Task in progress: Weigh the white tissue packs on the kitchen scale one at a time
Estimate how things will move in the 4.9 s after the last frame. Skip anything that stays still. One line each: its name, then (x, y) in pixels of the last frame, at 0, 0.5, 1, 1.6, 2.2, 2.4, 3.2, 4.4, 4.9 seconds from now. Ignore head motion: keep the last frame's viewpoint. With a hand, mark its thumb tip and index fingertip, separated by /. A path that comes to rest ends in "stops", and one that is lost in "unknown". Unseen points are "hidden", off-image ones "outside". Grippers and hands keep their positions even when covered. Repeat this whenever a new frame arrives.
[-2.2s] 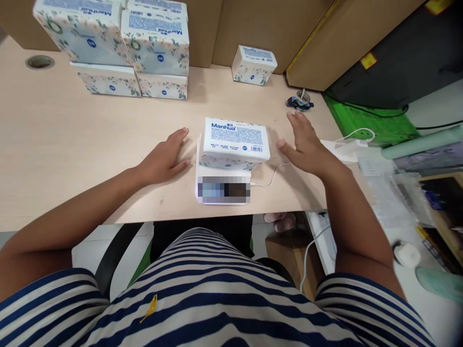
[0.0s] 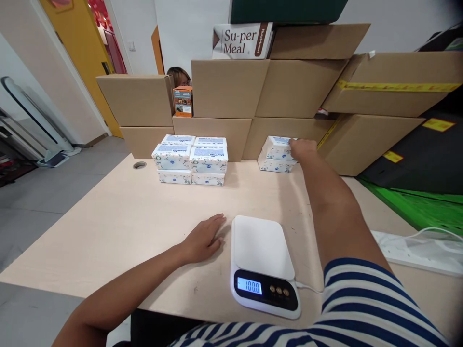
white Manhua tissue pack: (281, 148) (280, 148) (290, 147) stops
white Manhua tissue pack: (208, 159) (208, 159) (208, 159) (208, 161) (221, 162) (250, 183) (268, 236) (280, 222) (295, 211)
left hand: (220, 240)/(226, 219) (221, 240)/(227, 220) (222, 240)/(228, 222) (223, 243)/(229, 223) (222, 241)/(229, 224) (222, 239)/(229, 224) (224, 241)/(230, 224) (259, 223)/(252, 197) (267, 193)/(271, 203)
right hand: (291, 150)/(289, 145) (285, 151)/(288, 145) (222, 144)/(220, 137) (207, 175)/(203, 147) (221, 181)/(216, 147) (247, 207)/(241, 162) (268, 261)/(251, 213) (304, 248)/(286, 203) (334, 223)/(294, 198)

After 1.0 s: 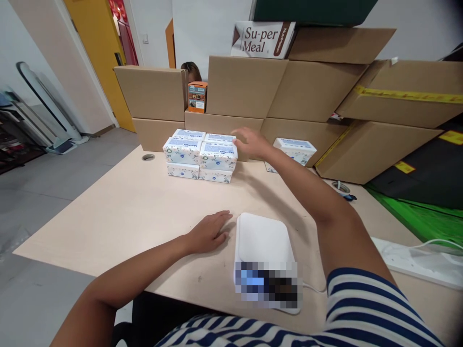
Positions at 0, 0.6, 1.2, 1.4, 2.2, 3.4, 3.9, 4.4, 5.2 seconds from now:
white Manhua tissue pack: (218, 156) (215, 157) (229, 159) (258, 181) (272, 233) (287, 220) (304, 210) (286, 224) (283, 227)
left hand: (226, 234)/(233, 217) (227, 236)/(233, 218) (226, 235)/(234, 219) (226, 233)/(233, 219) (228, 235)/(234, 219) (267, 218)/(259, 194) (276, 190)/(278, 201) unknown
right hand: (232, 141)/(230, 134) (215, 170)/(212, 143) (228, 177)/(226, 143) (253, 203)/(250, 159) (271, 256)/(257, 209) (309, 245)/(292, 202) (341, 223)/(301, 198) (306, 256)/(294, 214) (304, 259)/(292, 219)

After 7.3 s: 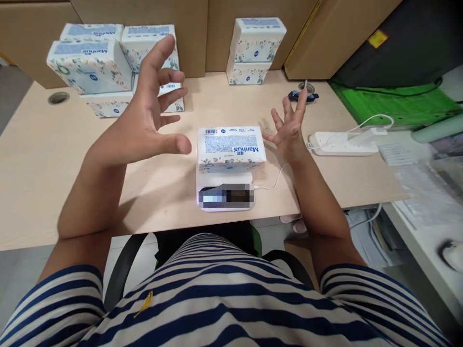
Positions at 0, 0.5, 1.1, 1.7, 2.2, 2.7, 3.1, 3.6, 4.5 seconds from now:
white Manhua tissue pack: (231, 148) (225, 144) (255, 88) (248, 79) (247, 80) (254, 80) stops
white Manhua tissue pack: (168, 99) (168, 99) (168, 99) (168, 99) (168, 99) (115, 81) (136, 103) (165, 109) (218, 152)
left hand: (194, 134)/(183, 22) (203, 178)/(183, 111) (172, 134)/(157, 109) (172, 134)/(161, 120) (175, 136)/(163, 122) (177, 139)/(160, 116) (179, 136)/(150, 109) (184, 139)/(153, 101) (183, 140)/(165, 110)
right hand: (298, 130)/(307, 78) (234, 176)/(257, 100) (255, 103)/(257, 85) (242, 92)/(247, 80) (242, 90)/(245, 75) (166, 107)/(158, 84) (188, 123)/(172, 103) (194, 131)/(177, 86) (232, 174)/(226, 126)

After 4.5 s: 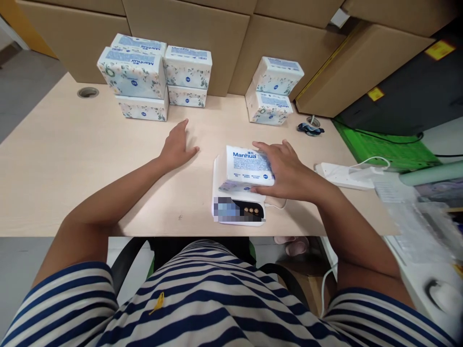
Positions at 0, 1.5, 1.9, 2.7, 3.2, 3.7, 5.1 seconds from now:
white Manhua tissue pack: (247, 169) (247, 171) (254, 168) (254, 168) (254, 168) (254, 168) (277, 84)
right hand: (248, 190)/(248, 145) (249, 190)/(244, 152) (319, 147)/(367, 119) (273, 167)/(277, 139) unknown

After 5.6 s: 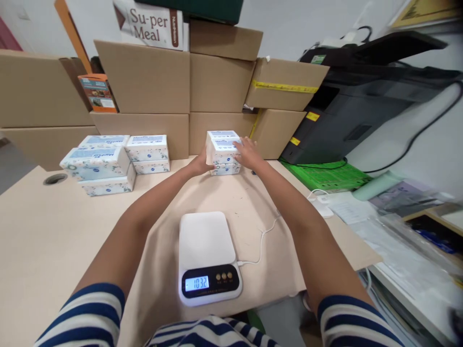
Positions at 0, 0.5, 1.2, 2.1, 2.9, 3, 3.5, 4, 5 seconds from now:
white Manhua tissue pack: (148, 147) (148, 147) (156, 159) (217, 217) (212, 232) (213, 232) (210, 235) (217, 233) (217, 233)
left hand: (219, 168)/(208, 143) (168, 211)/(161, 197) (170, 215)/(162, 200) (170, 209)/(163, 195) (171, 209)/(165, 195) (171, 209)/(165, 195) (173, 209)/(166, 194) (171, 208)/(166, 194) (175, 208)/(167, 197)
right hand: (234, 157)/(232, 142) (177, 161)/(171, 143) (152, 170)/(152, 151) (218, 239)/(210, 194) (214, 255)/(207, 210) (214, 255)/(207, 210) (212, 259)/(205, 207) (257, 201)/(264, 171) (260, 209)/(259, 178)

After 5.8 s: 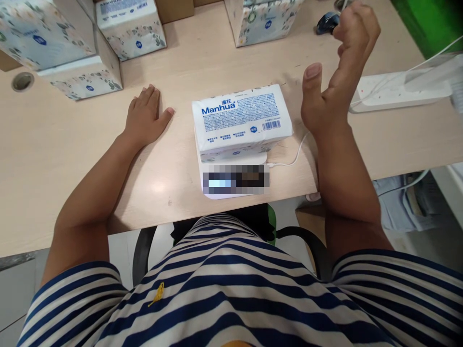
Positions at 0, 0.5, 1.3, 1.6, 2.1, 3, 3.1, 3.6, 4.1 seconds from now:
white Manhua tissue pack: (241, 121) (241, 121) (241, 121) (220, 127) (262, 42) outside stops
white Manhua tissue pack: (132, 28) (132, 28) (132, 28) (132, 28) (132, 28) (132, 28) (132, 28) (144, 55) (166, 16)
left hand: (177, 103)/(157, 89) (164, 110)/(152, 94) (163, 110)/(151, 94) (162, 110)/(151, 94) (164, 111)/(153, 94) (169, 114)/(157, 97) (169, 115)/(157, 97) (172, 119)/(162, 103) (170, 111)/(159, 94)
right hand: (313, 75)/(330, 7) (289, 83)/(313, 26) (279, 78)/(259, 33) (219, 160)/(183, 94) (257, 74)/(248, 31) (212, 43)/outside (169, 35)/outside (146, 72)/(146, 49) (161, 56)/outside

